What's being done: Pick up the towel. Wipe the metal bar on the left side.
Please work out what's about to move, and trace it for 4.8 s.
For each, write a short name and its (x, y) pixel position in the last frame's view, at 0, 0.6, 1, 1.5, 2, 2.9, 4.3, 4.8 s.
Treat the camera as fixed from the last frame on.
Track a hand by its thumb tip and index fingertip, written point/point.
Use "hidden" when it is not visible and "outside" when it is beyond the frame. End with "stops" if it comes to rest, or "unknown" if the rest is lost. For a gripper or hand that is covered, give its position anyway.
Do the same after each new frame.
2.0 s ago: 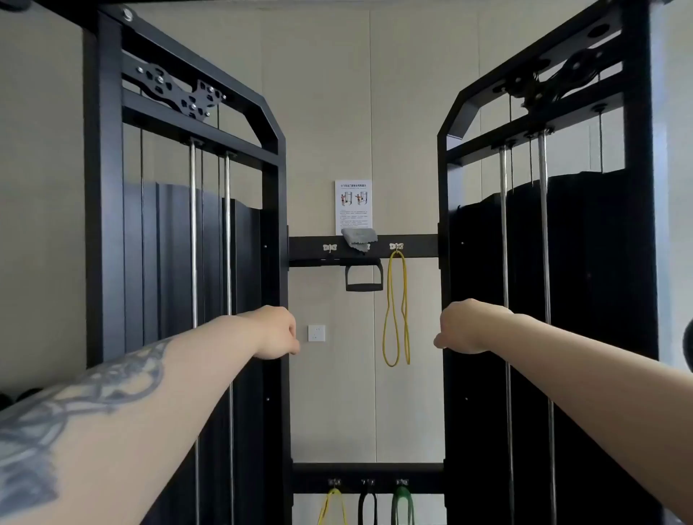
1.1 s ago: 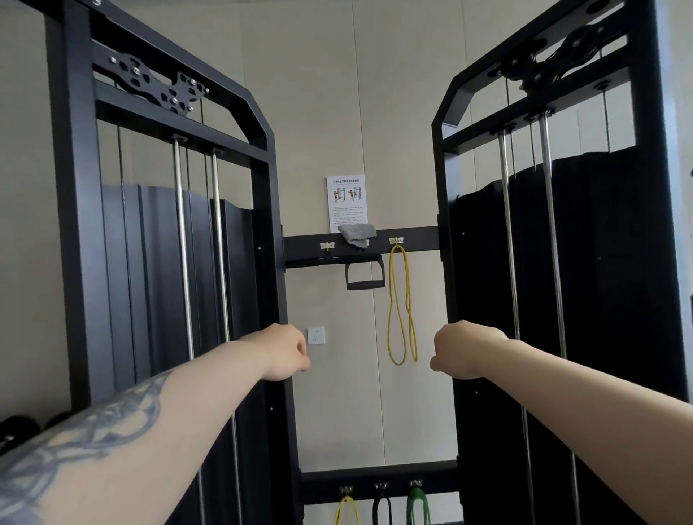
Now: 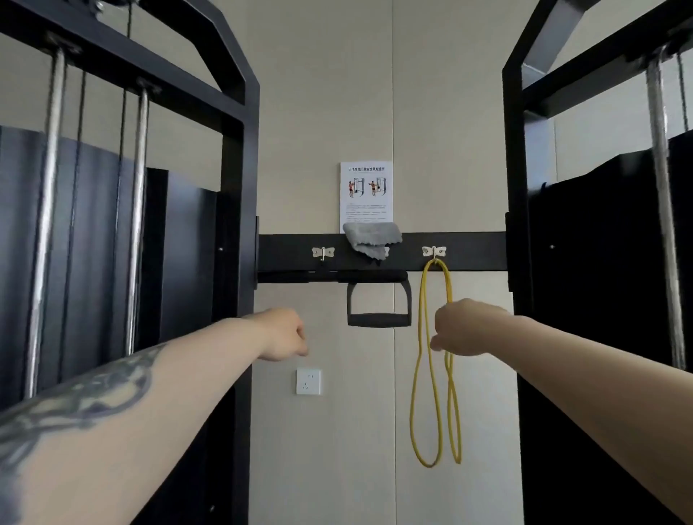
small gray towel: (372, 237) (372, 237) (374, 232) (342, 239) (234, 359) (125, 340) (63, 269) (63, 253)
left hand: (307, 351)/(303, 351) (319, 274)/(317, 275) (317, 269)/(315, 269) (300, 289)/(300, 291) (156, 403)/(148, 409) outside outside outside
right hand: (429, 339)/(444, 337) (376, 251)/(386, 248) (347, 254)/(355, 222) (354, 248)/(345, 235) (247, 367)/(242, 357) (131, 333)/(123, 321) (36, 307)/(26, 259) (27, 285)/(29, 238)

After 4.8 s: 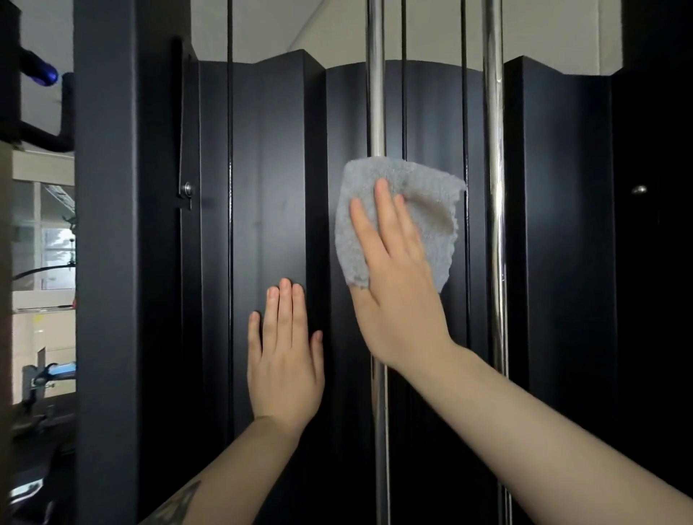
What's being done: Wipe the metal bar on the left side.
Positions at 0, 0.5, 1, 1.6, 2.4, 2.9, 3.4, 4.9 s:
small gray towel: (402, 217) (406, 135) (404, 115) (374, 132) (357, 88) (357, 49) (360, 37) (350, 102)
left hand: (310, 330)/(288, 287) (310, 332)/(290, 289) (314, 307)/(305, 255) (311, 277)/(297, 235) (309, 200)/(295, 152) (309, 198)/(296, 152) (302, 191)/(292, 147) (303, 191)/(282, 142)
right hand: (364, 273)/(361, 196) (350, 146)/(359, 104) (353, 161)/(359, 86) (358, 144)/(400, 82) (359, 93)/(393, 49) (358, 80)/outside (366, 57)/outside (362, 92)/(365, 81)

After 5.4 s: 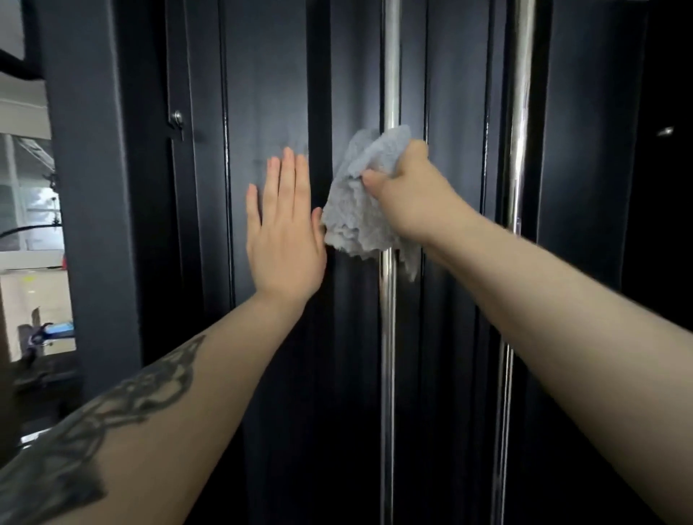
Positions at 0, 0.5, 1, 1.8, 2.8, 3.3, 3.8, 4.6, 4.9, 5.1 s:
small gray towel: (360, 200) (360, 262) (362, 247) (356, 385) (358, 388) (361, 399) (359, 356) (359, 379) (360, 221) (357, 318)
left hand: (308, 208)/(291, 157) (308, 208)/(292, 156) (311, 209)/(292, 160) (311, 253)/(296, 202) (313, 331)/(294, 289) (312, 332)/(294, 288) (311, 331)/(292, 290) (311, 334)/(293, 291) stops
right hand: (367, 160)/(390, 147) (368, 235)/(382, 231) (368, 212)/(384, 207) (363, 361)/(377, 344) (360, 387)/(378, 348) (362, 404)/(383, 365) (365, 342)/(378, 320) (336, 396)/(359, 351) (370, 196)/(383, 180) (362, 298)/(374, 270)

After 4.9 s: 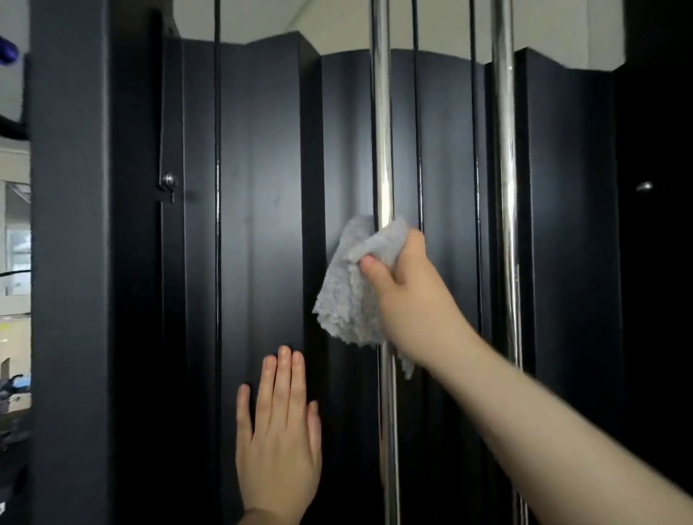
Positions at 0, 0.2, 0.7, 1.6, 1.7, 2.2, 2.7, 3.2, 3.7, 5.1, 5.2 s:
small gray towel: (355, 279) (354, 386) (354, 360) (353, 221) (355, 346) (355, 305) (358, 307) (356, 415) outside outside outside
left hand: (306, 404)/(287, 352) (304, 401)/(290, 352) (305, 400)/(290, 353) (307, 398)/(290, 351) (306, 402)/(290, 352) (306, 398)/(291, 351) (306, 398)/(287, 351) (317, 495)/(291, 445) outside/(292, 490) outside/(284, 510) outside/(284, 482)
right hand: (365, 256)/(377, 237) (359, 364)/(371, 330) (356, 344)/(372, 300) (363, 205)/(379, 192) (356, 331)/(383, 289) (362, 292)/(382, 256) (367, 320)/(387, 286) (367, 401)/(377, 372) outside/(388, 490) outside outside

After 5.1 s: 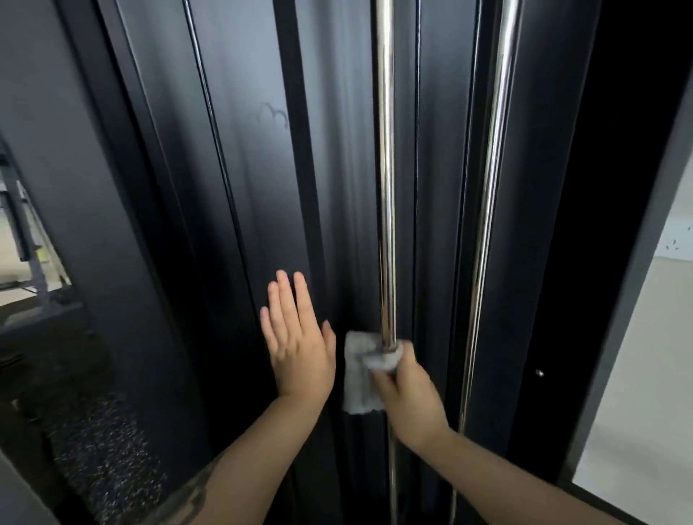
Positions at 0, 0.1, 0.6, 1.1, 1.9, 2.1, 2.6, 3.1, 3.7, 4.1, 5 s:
small gray towel: (366, 368) (361, 294) (388, 209) outside outside outside outside outside outside outside outside
left hand: (318, 322)/(288, 273) (320, 300)/(284, 251) (311, 264)/(277, 216) (297, 128)/(255, 30) (294, 115)/(260, 46) (292, 113)/(260, 41) (290, 114)/(258, 44) (288, 118)/(261, 48) (286, 119)/(258, 50) (290, 114)/(260, 43) (291, 117)/(262, 44)
right hand: (371, 363)/(375, 354) (370, 287)/(377, 268) (399, 189)/(391, 171) outside outside outside outside outside outside outside outside

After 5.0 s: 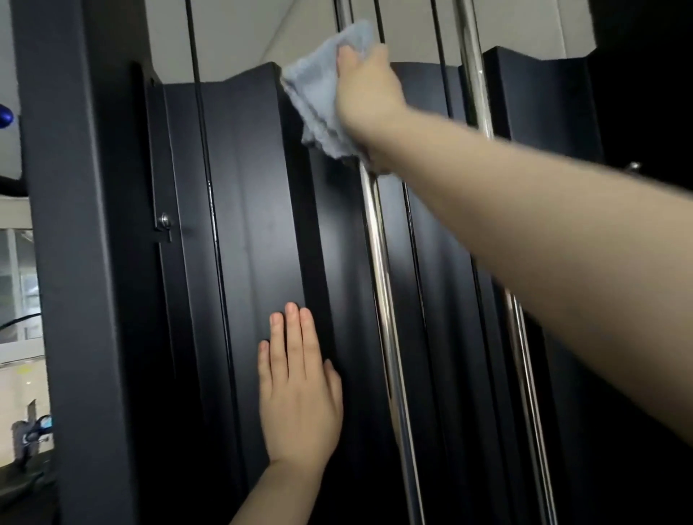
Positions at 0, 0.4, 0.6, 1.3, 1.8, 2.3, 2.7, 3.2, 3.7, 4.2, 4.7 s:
small gray towel: (325, 92) (329, 131) (331, 150) (320, 32) (335, 107) (374, 445) (364, 383) (362, 377) (376, 437) (374, 442) (388, 521)
left hand: (320, 363)/(296, 312) (321, 363)/(295, 313) (319, 363)/(296, 313) (320, 365)/(298, 315) (320, 362)/(297, 311) (316, 359)/(294, 309) (318, 353)/(294, 307) (319, 353)/(294, 307) (316, 358)/(294, 309) (318, 371)/(295, 324) (322, 414)/(296, 370)

